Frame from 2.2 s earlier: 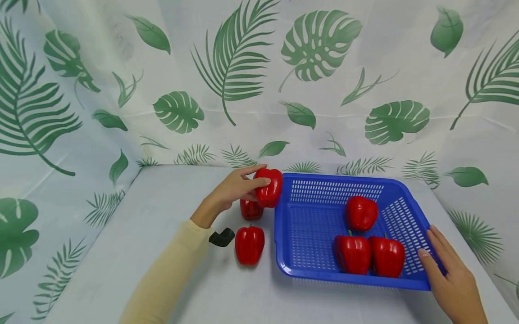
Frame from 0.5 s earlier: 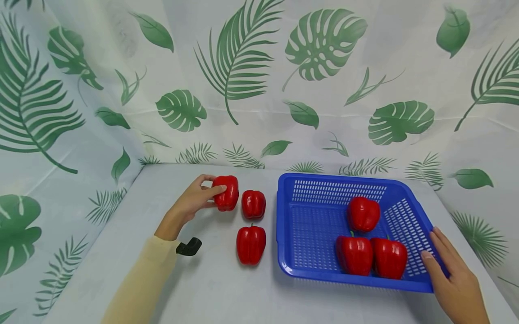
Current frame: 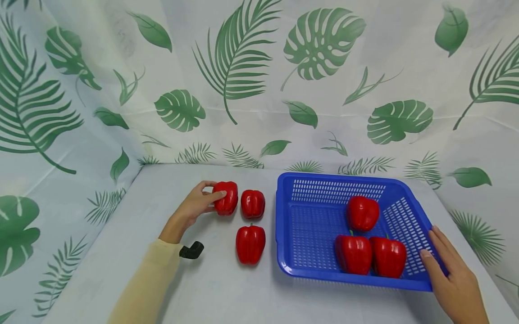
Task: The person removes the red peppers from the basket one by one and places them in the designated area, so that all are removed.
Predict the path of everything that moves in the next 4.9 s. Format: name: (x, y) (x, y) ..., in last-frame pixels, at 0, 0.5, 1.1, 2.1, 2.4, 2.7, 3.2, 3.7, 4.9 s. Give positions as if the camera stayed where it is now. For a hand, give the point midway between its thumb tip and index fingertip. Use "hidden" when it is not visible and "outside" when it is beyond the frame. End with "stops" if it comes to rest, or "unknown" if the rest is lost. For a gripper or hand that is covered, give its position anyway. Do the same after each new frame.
left hand: (230, 189) (230, 191) (231, 192) (226, 176) (230, 169) (237, 162) (255, 151) (276, 144) (330, 161)

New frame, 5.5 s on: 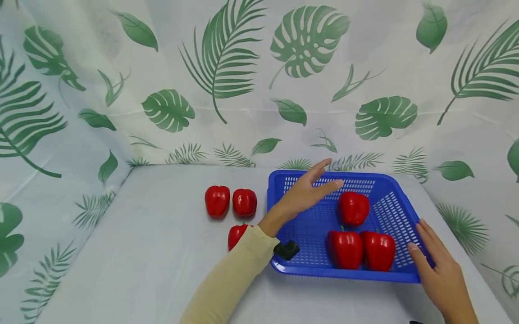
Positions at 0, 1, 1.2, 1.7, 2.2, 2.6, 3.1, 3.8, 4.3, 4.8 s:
red bell pepper: (345, 249) (345, 249) (345, 249) (345, 249) (346, 249) (346, 249) (344, 248) (344, 234) (345, 221) (334, 214)
left hand: (344, 170) (356, 214) (357, 220) (358, 238) (356, 240) (356, 241) (354, 240) (355, 226) (356, 212) (345, 206)

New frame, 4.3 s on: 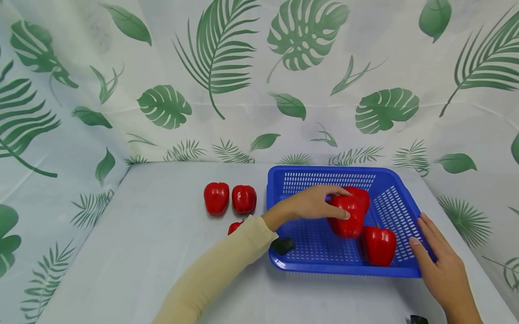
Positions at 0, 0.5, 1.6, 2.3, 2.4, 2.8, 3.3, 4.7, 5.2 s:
red bell pepper: (345, 217) (334, 210) (297, 201) (274, 200) (271, 200) (256, 204) (240, 212) (205, 227) (203, 233)
left hand: (356, 208) (345, 202) (306, 189) (281, 189) (277, 190) (264, 194) (250, 200) (214, 216) (213, 221)

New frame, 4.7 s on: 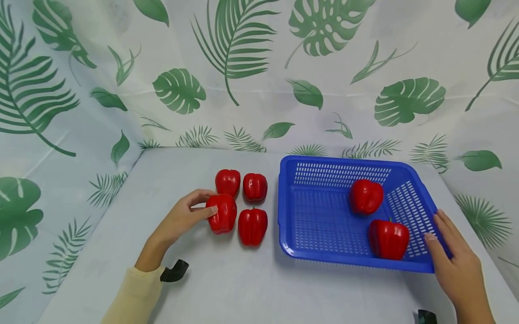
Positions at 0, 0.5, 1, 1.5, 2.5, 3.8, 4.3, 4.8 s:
red bell pepper: (221, 213) (219, 219) (221, 222) (221, 222) stops
left hand: (226, 203) (225, 209) (227, 211) (226, 213) (216, 199) (261, 164) (292, 156) (314, 152)

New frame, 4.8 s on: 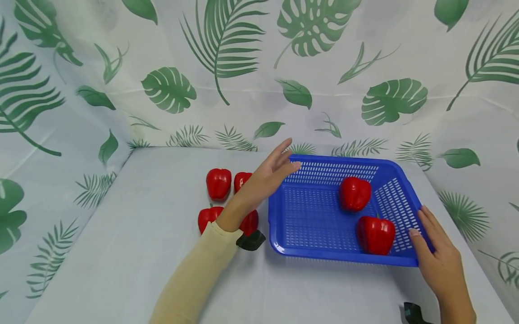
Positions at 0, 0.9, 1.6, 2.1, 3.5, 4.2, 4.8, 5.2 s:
left hand: (303, 151) (345, 147) (358, 156) (362, 163) (366, 185) stops

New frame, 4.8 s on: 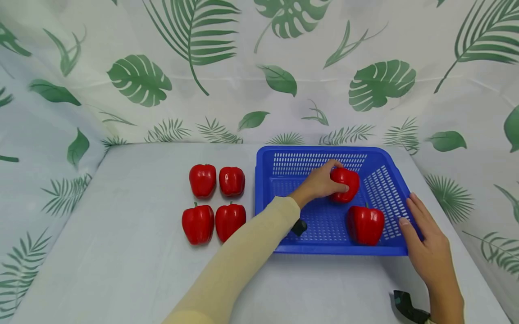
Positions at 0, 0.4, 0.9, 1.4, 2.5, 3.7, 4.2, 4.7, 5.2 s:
red bell pepper: (344, 184) (344, 185) (346, 183) (348, 178) (331, 166) (301, 157) (278, 155) (257, 151) (237, 150)
left hand: (352, 178) (353, 177) (354, 176) (355, 170) (338, 156) (307, 147) (285, 143) (263, 140) (244, 138)

